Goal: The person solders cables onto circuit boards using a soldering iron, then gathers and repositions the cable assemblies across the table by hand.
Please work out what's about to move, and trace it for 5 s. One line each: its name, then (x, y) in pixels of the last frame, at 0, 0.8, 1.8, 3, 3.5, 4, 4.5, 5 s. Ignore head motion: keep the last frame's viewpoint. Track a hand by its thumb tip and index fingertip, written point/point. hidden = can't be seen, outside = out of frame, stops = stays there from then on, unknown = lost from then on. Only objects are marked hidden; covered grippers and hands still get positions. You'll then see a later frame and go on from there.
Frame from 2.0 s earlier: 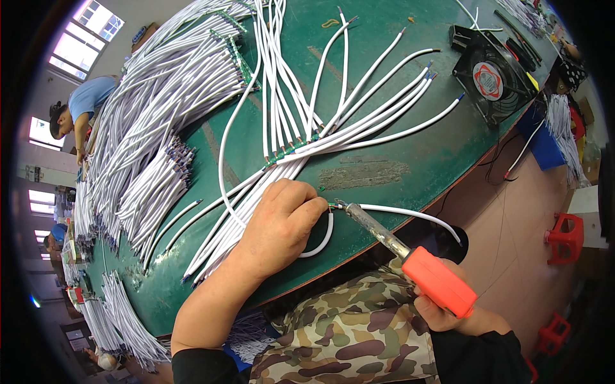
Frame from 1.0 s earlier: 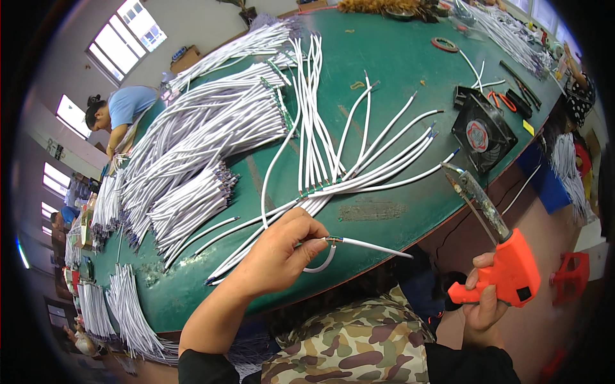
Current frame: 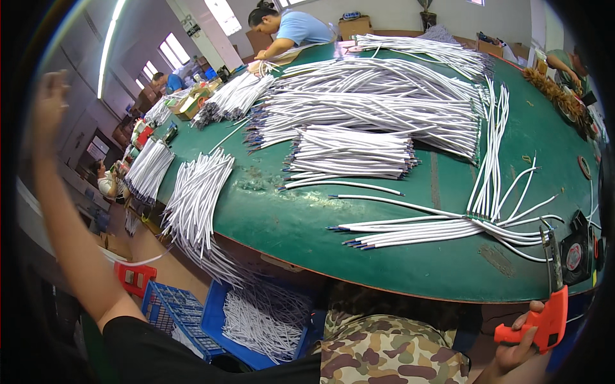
orange soldering gun: (554, 307) (533, 311) (540, 325) (504, 262) (502, 322) (477, 338) (469, 340) (468, 343)
white three-cable assembly with circuit board: (466, 216) (466, 216) (477, 212) (460, 275) stops
left hand: (78, 79)/(78, 78) (433, 206)/(447, 189) (469, 201)/(469, 202) (442, 279)/(454, 275) (438, 279)/(456, 274) (434, 279)/(457, 274) unknown
right hand: (534, 328)/(544, 304) (514, 331)/(525, 307) (522, 340)/(529, 322) (490, 290)/(494, 265) (489, 343)/(487, 321) (461, 358)/(477, 335) (451, 357)/(477, 334) (453, 358)/(478, 336)

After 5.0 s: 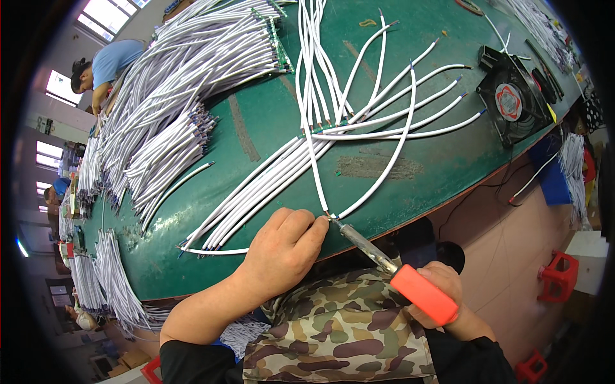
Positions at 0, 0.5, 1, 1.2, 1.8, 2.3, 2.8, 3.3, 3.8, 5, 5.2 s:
orange soldering gun: (408, 283) (415, 280) (448, 265) (486, 259) (550, 248) (554, 235) (384, 182) (379, 174) (372, 170) (421, 274) (420, 274)
white three-cable assembly with circuit board: (332, 217) (331, 218) (329, 208) (321, 213) hidden (343, 196) (343, 200) (338, 200) (340, 206) (344, 210) (344, 211)
left hand: (309, 237)/(326, 219) (309, 237)/(326, 221) (317, 226)/(345, 207) (304, 224)/(329, 218) unknown
right hand: (401, 306)/(415, 273) (401, 309)/(415, 271) (426, 299)/(430, 278) (467, 287)/(459, 271) (533, 284)/(527, 241) (541, 301)/(507, 227) (382, 232)/(364, 187) (386, 225)/(360, 182) (370, 224)/(359, 182) (414, 313)/(411, 278) (410, 311)/(412, 278)

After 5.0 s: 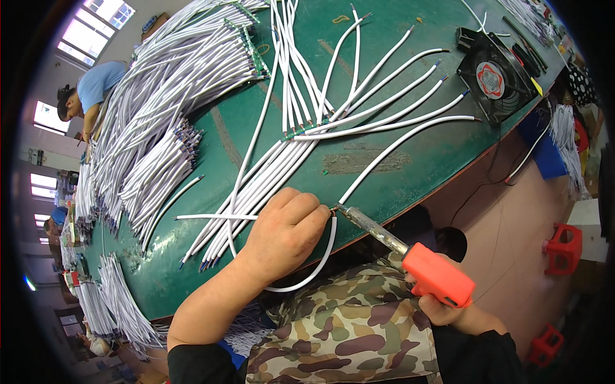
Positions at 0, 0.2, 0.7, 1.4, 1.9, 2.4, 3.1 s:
right hand: (417, 304)/(411, 269) (414, 303)/(412, 269) (408, 304)/(413, 267) (407, 301)/(413, 272) (407, 304)/(418, 266) (404, 303)/(416, 263) (418, 308)/(424, 271)

